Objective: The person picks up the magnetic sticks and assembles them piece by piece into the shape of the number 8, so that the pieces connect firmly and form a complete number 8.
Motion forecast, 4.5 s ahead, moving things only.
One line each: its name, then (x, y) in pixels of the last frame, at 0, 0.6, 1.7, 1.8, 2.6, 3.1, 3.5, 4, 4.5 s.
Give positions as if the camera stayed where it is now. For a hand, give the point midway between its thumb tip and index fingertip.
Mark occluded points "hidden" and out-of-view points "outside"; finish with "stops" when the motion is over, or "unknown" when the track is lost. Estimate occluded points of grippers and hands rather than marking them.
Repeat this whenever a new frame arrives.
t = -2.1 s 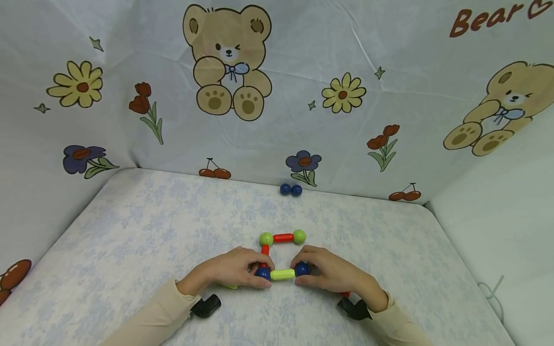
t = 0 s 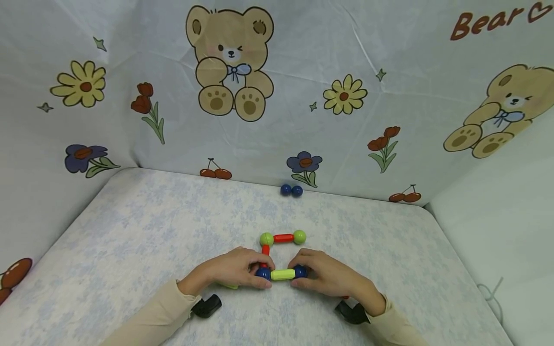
yellow-green magnetic stick: hidden hidden hidden hidden (332, 277) (329, 275) (322, 265) (307, 259) (306, 258)
left hand: (276, 283) (276, 283) (276, 278) (276, 276) (271, 270) stops
right hand: (292, 279) (294, 277) (295, 280) (296, 280) (328, 276) (326, 281) (321, 271) (306, 266) (304, 264)

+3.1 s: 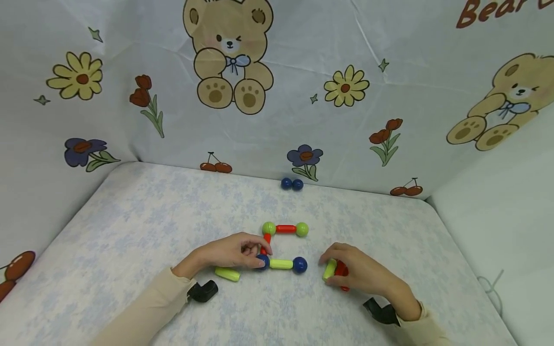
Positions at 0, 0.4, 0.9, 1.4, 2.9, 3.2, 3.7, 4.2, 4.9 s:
yellow-green magnetic stick: (330, 269) (323, 259) (308, 253) (306, 252) (301, 247) (301, 245) (300, 253) stops
right hand: (326, 275) (321, 265) (306, 260) (305, 258) (299, 256) (298, 253) (299, 240) stops

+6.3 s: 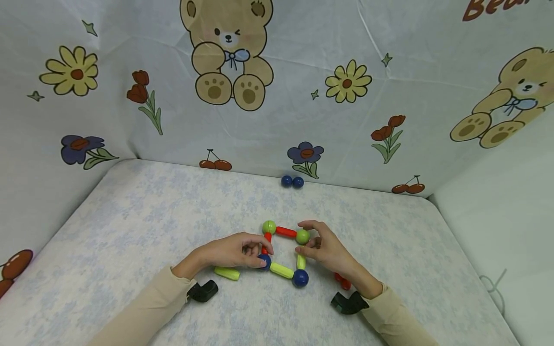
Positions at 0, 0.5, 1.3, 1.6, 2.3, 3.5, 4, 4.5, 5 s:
blue magnetic ball: (300, 278) (300, 278) (301, 271) (301, 270) (302, 255) stops
blue magnetic ball: (265, 261) (265, 262) (265, 258) (264, 258) (266, 251) stops
yellow-green magnetic stick: (281, 270) (281, 270) (282, 264) (283, 264) (284, 253) stops
red magnetic stick: (267, 242) (267, 242) (265, 239) (264, 238) (263, 234) (267, 230) stops
red magnetic stick: (286, 232) (284, 234) (282, 229) (282, 228) (277, 219) (284, 218) stops
green magnetic ball: (269, 227) (269, 227) (265, 223) (264, 224) (261, 218) (268, 216) stops
green magnetic ball: (302, 236) (300, 239) (298, 233) (297, 232) (294, 220) (301, 220) stops
yellow-green magnetic stick: (301, 259) (300, 259) (300, 249) (299, 248) (297, 236) (301, 233) stops
yellow-green magnetic stick: (227, 273) (227, 273) (227, 273) (227, 273) (227, 273) (227, 273) (230, 273) (239, 266) (250, 262)
left hand: (272, 261) (272, 261) (271, 257) (271, 257) (271, 248) (270, 246) (236, 277) (249, 267) (261, 254)
right hand: (302, 239) (300, 241) (297, 255) stops

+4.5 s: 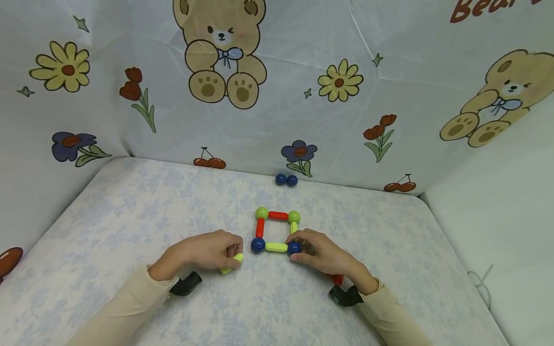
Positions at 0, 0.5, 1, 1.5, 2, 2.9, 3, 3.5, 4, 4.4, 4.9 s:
yellow-green magnetic stick: (232, 263) (243, 259) (245, 260) (248, 262) stops
left hand: (242, 264) (254, 251) (258, 250) stops

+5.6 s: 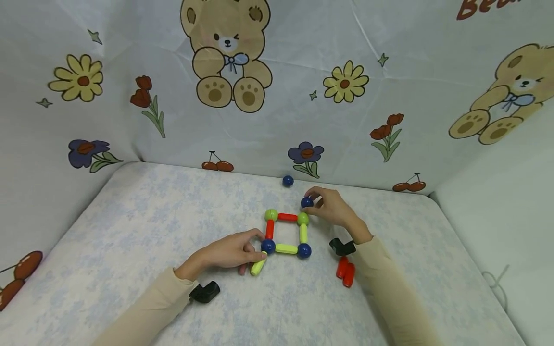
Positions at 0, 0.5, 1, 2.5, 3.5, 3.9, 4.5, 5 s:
yellow-green magnetic stick: (259, 263) (258, 261) (257, 260) (264, 253) (265, 254) (266, 254) (264, 266) (264, 266)
blue magnetic ball: (307, 203) (305, 217) (283, 238) (256, 282) (254, 283) (256, 283) stops
left hand: (270, 251) (270, 249) (269, 248) (266, 249) (267, 250) (266, 249) (265, 269) (268, 272)
right hand: (309, 205) (306, 220) (285, 243) (255, 289) (253, 289) (255, 290) (270, 280) (331, 266)

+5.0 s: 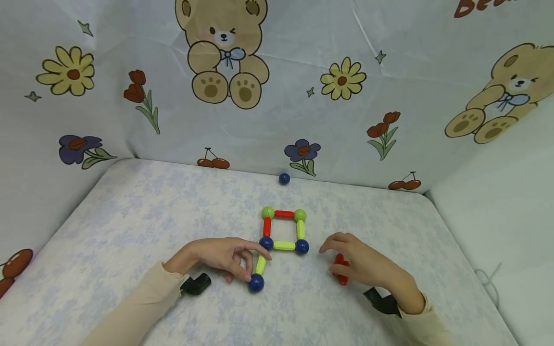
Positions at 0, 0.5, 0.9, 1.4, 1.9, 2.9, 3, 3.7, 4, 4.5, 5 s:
red magnetic stick: (338, 262) (336, 264) (336, 262) (315, 264) (288, 281) (275, 284) stops
left hand: (264, 270) (264, 270) (264, 269) (264, 269) (265, 270) (266, 280) (267, 284) (267, 291) stops
right hand: (328, 264) (332, 268) (331, 265) (317, 270) (288, 285) (276, 289) (276, 289) (285, 272) (291, 258) (290, 243) (286, 208)

